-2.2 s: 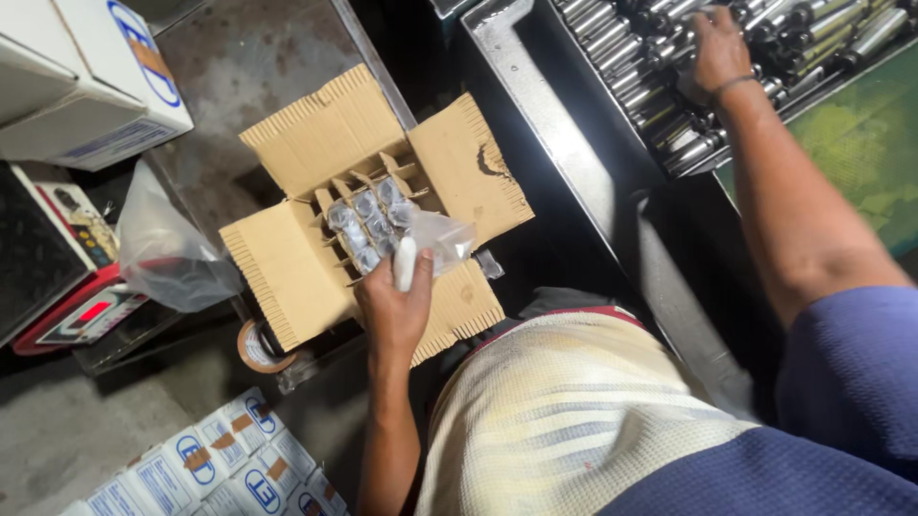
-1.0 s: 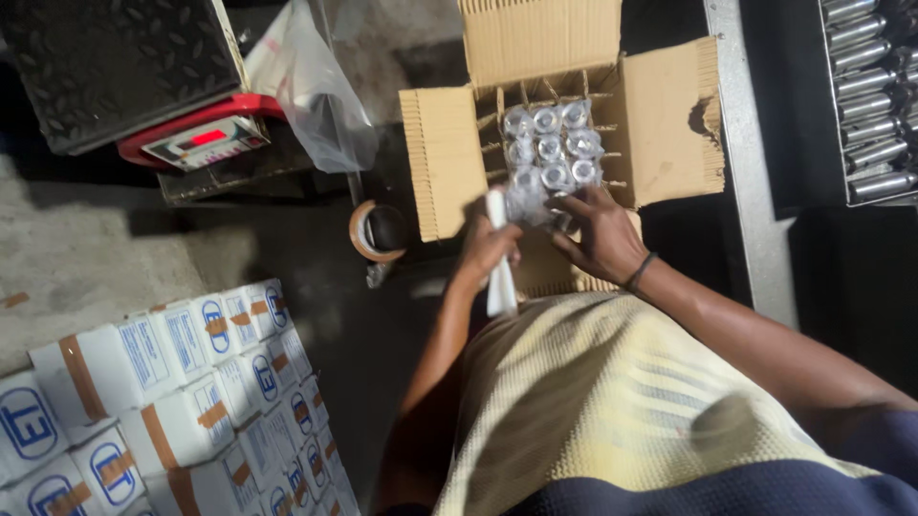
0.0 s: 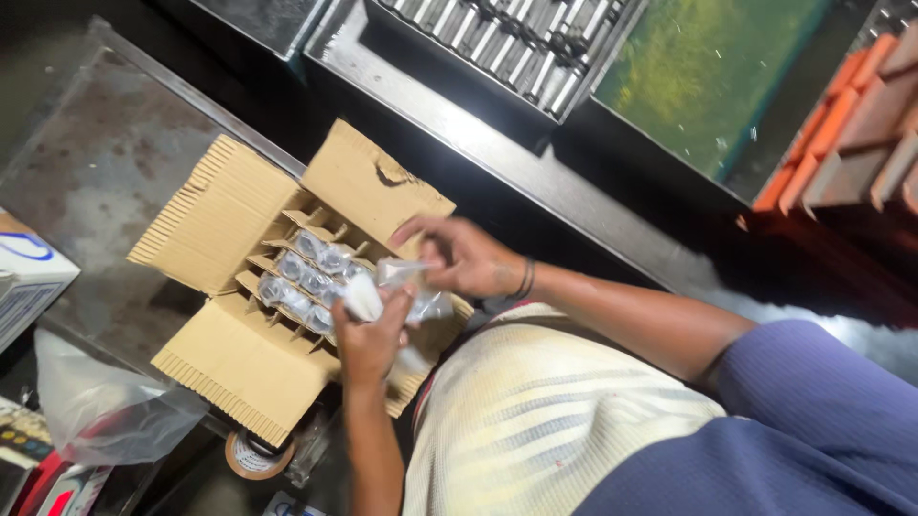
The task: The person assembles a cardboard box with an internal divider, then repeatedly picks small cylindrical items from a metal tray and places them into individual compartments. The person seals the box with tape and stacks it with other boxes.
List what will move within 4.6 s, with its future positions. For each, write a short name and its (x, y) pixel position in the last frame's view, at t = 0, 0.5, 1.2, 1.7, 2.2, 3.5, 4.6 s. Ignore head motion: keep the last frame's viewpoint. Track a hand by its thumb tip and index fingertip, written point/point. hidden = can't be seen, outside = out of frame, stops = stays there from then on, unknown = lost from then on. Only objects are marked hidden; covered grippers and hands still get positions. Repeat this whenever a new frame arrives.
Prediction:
folded white bundle of plastic bags: (367, 304) (360, 299) (378, 287) (391, 314) (356, 394) (344, 301) (350, 299)
steel cylinder: hidden (577, 42) (523, 78) (388, 269) (347, 322) hidden hidden
clear plastic bag: (409, 284) (384, 258) (395, 250) (375, 277) (347, 322) hidden hidden
left hand: (396, 285)/(382, 286) (375, 276)/(369, 287) (389, 270)/(386, 272) (390, 281)/(407, 286) (330, 371)/(333, 365) (353, 279)/(352, 290) (357, 279)/(356, 282)
right hand: (425, 284)/(401, 241) (575, 56)/(555, 17) (525, 84)/(551, 73) (396, 265)/(373, 250) (381, 322)/(318, 312) (481, 94)/(479, 60) (489, 106)/(489, 53)

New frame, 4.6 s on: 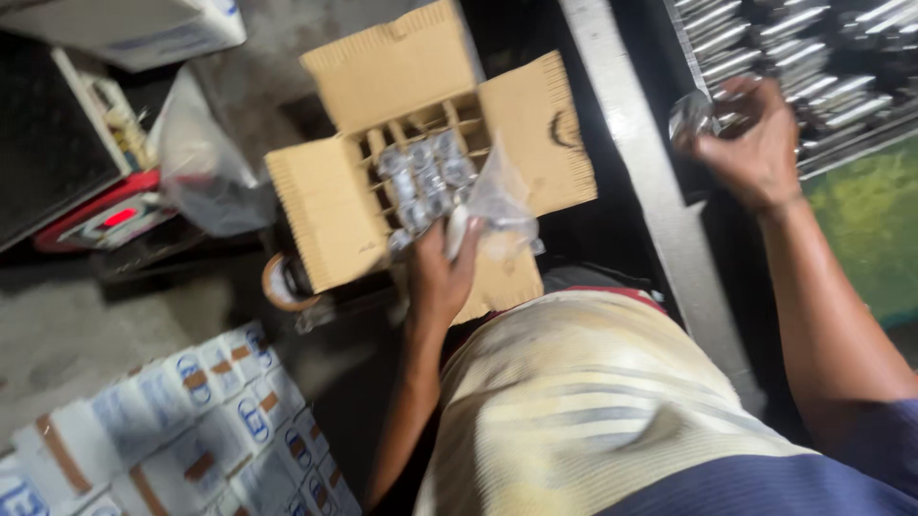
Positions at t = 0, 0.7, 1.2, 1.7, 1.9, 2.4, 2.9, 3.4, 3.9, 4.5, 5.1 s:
folded white bundle of plastic bags: (456, 232) (447, 273) (398, 306) (431, 266) (418, 256) (422, 218) (444, 213) (397, 292) (392, 306) (420, 249) (422, 231)
steel cylinder: (703, 119) (480, 235) (407, 212) hidden hidden hidden hidden (386, 219) stops
steel cylinder: hidden hidden hidden hidden hidden (740, 91) (576, 175) (439, 244) (380, 178) (379, 186) (378, 197)
clear plastic bag: (499, 198) (467, 236) (407, 212) hidden hidden hidden hidden (386, 219) stops
clear plastic bag: hidden hidden hidden (404, 234) (471, 233) (469, 201) (475, 187) (429, 242) (380, 178) (379, 186) (378, 197)
left hand: (475, 221)/(469, 221) (424, 216)/(437, 228) (374, 263)/(383, 269) (412, 247)/(418, 230) (437, 222)/(436, 212) (447, 215)/(433, 220) (465, 211)/(459, 209) (380, 241)/(393, 247) (385, 285)/(393, 272) (439, 215)/(443, 215) (447, 225)/(434, 234)
right hand: (689, 146)/(724, 96) (479, 226)/(466, 223) (406, 227)/(400, 214) (428, 235)/(437, 221) (501, 201)/(507, 191) (696, 83)/(716, 105) (613, 166)/(593, 190) (444, 213)/(428, 209) (398, 187)/(383, 164) (487, 199)/(488, 186) (759, 136)/(758, 107)

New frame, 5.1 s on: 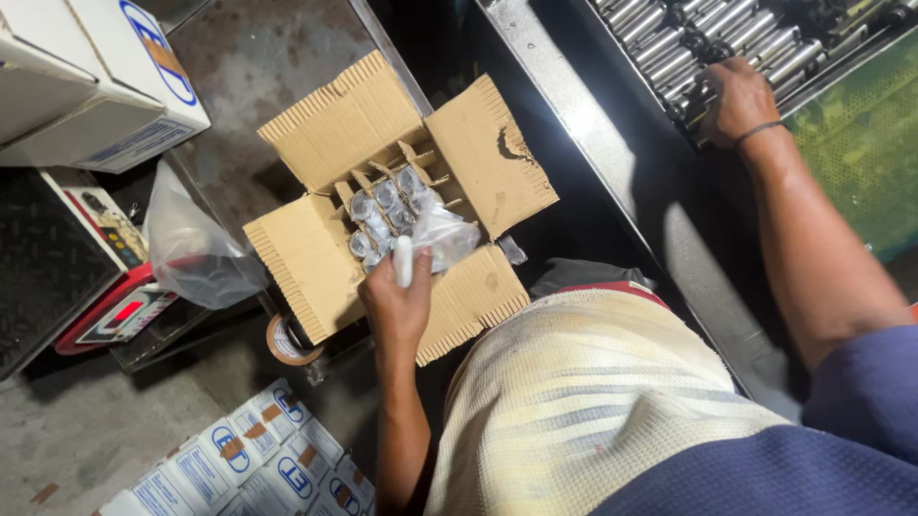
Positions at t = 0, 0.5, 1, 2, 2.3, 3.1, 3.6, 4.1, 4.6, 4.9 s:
folded white bundle of plastic bags: (403, 262) (437, 246) (404, 317) (426, 304) (428, 246) (392, 279) (422, 255) (414, 300) (399, 343) (410, 308)
steel cylinder: (713, 103) (568, 203) (438, 265) (359, 217) hidden hidden hidden hidden hidden hidden
steel cylinder: hidden hidden hidden hidden hidden (750, 101) (581, 163) (454, 279) (361, 191) (335, 213)
clear plastic bag: (443, 236) (465, 220) (420, 267) (359, 217) hidden hidden hidden hidden hidden hidden
clear plastic bag: hidden hidden hidden (425, 287) (452, 249) (428, 241) (451, 231) (435, 271) (362, 194) (335, 213)
left hand: (425, 252)/(416, 263) (451, 236)/(450, 240) (370, 276)/(386, 286) (397, 275)/(405, 259) (445, 246)/(442, 243) (413, 262)/(409, 275) (435, 245)/(430, 245) (388, 257)/(401, 264) (384, 309)/(393, 299) (387, 289)/(389, 272)
right hand: (716, 99)/(707, 72) (594, 190)/(585, 207) (425, 235)/(419, 245) (424, 254)/(417, 242) (467, 251)/(456, 215) (723, 86)/(775, 80) (631, 151)/(612, 170) (445, 245)/(430, 242) (370, 177)/(365, 161) (409, 258)/(394, 240)

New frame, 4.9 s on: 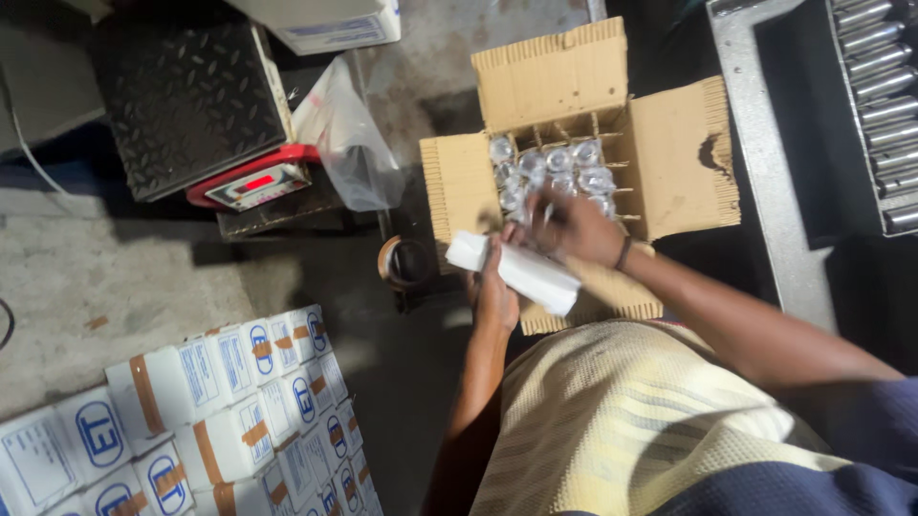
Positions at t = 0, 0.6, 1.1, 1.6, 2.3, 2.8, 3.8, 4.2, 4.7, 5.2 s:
folded white bundle of plastic bags: (514, 272) (558, 223) (547, 234) (567, 226) (515, 292) (509, 298) (556, 224) (566, 233) (593, 225) (515, 212)
steel cylinder: hidden hidden outside (828, 206) (556, 177) (527, 141) (528, 150) stops
steel cylinder: hidden hidden hidden hidden hidden hidden hidden outside (688, 238) (567, 251)
clear plastic bag: hidden (621, 214) (610, 209) (630, 199) (539, 174) (527, 141) (528, 150) stops
clear plastic bag: hidden hidden hidden hidden hidden hidden (632, 223) (648, 221) (650, 209) (530, 169)
left hand: (501, 247)/(506, 232) (576, 228)/(565, 235) (577, 227)/(562, 236) (593, 223)/(582, 220) (505, 237)/(511, 249) (518, 273)/(521, 261) (577, 222)/(561, 234) (593, 225)/(575, 236) (615, 223)/(610, 221) (537, 201)/(532, 204)
right hand: (539, 224)/(533, 202) (625, 234)/(635, 192) outside (859, 205)/(855, 203) (559, 184)/(561, 161) (544, 138)/(545, 120) (800, 194)/(856, 169) outside (722, 247)/(691, 244) (578, 263)/(574, 230)

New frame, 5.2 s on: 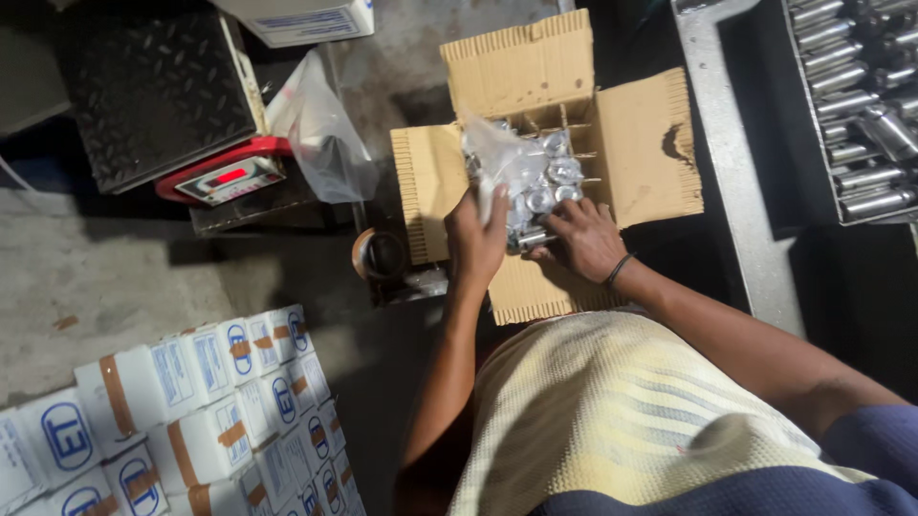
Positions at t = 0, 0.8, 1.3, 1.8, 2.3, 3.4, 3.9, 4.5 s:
folded white bundle of plastic bags: (486, 198) (520, 253) (484, 288) (494, 284) (508, 251) (533, 213) (615, 243) (498, 286)
steel cylinder: (539, 238) (555, 219) (539, 188) (525, 128) (523, 137) stops
steel cylinder: hidden hidden hidden hidden hidden (843, 150) (614, 219) (547, 128)
clear plastic bag: (496, 151) (498, 187) (515, 191) (525, 128) (523, 137) stops
clear plastic bag: hidden hidden hidden hidden (561, 212) (588, 193) (579, 203) (544, 134)
left hand: (507, 186)/(503, 190) (532, 251)/(529, 243) (473, 237)/(480, 246) (494, 259)/(502, 249) (525, 219)/(530, 205) (560, 212)/(548, 220) (606, 233)/(609, 229) (496, 239)/(499, 241)
right hand: (552, 252)/(548, 219) (571, 207)/(549, 205) (545, 193)/(544, 180) (539, 130)/(541, 114) (578, 206)/(577, 210) (827, 166)/(869, 166) (618, 245)/(612, 213) (560, 145)/(558, 105)

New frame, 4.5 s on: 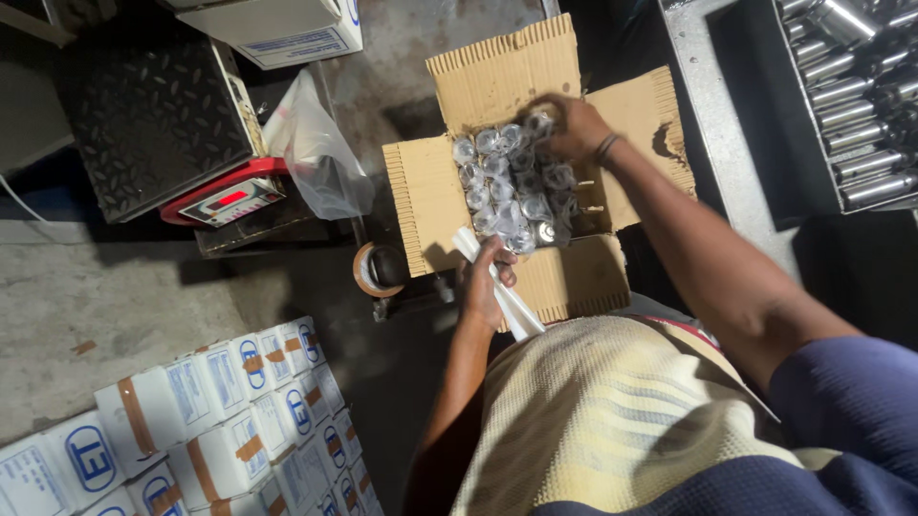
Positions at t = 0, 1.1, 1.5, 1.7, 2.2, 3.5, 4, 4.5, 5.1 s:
folded white bundle of plastic bags: (499, 287) (522, 218) (526, 234) (537, 228) (581, 227) (530, 257) (536, 225) (542, 233) (585, 275)
steel cylinder: hidden hidden (812, 32) (795, 53) (604, 210) hidden hidden hidden hidden
steel cylinder: hidden hidden hidden hidden hidden hidden hidden (899, 69) (599, 205)
clear plastic bag: hidden (561, 211) (573, 212) (583, 204) (590, 210) hidden hidden hidden hidden
clear plastic bag: hidden hidden hidden hidden hidden (592, 244) (572, 210) (576, 214) (582, 216)
left hand: (494, 239)/(498, 242) (544, 218)/(531, 226) (551, 219)/(538, 235) (558, 214)/(547, 216) (593, 217)/(599, 221) (553, 219)/(547, 217) (546, 224)/(538, 219) (556, 226)/(545, 219) (588, 222)/(594, 221)
right hand: (553, 142)/(549, 102) (679, 170)/(710, 122) (787, 54)/(835, 34) (787, 54)/(814, 74) (616, 219)/(608, 193) (603, 222)/(613, 211) (756, 118)/(803, 80) (857, 77)/outside (614, 211)/(596, 194)

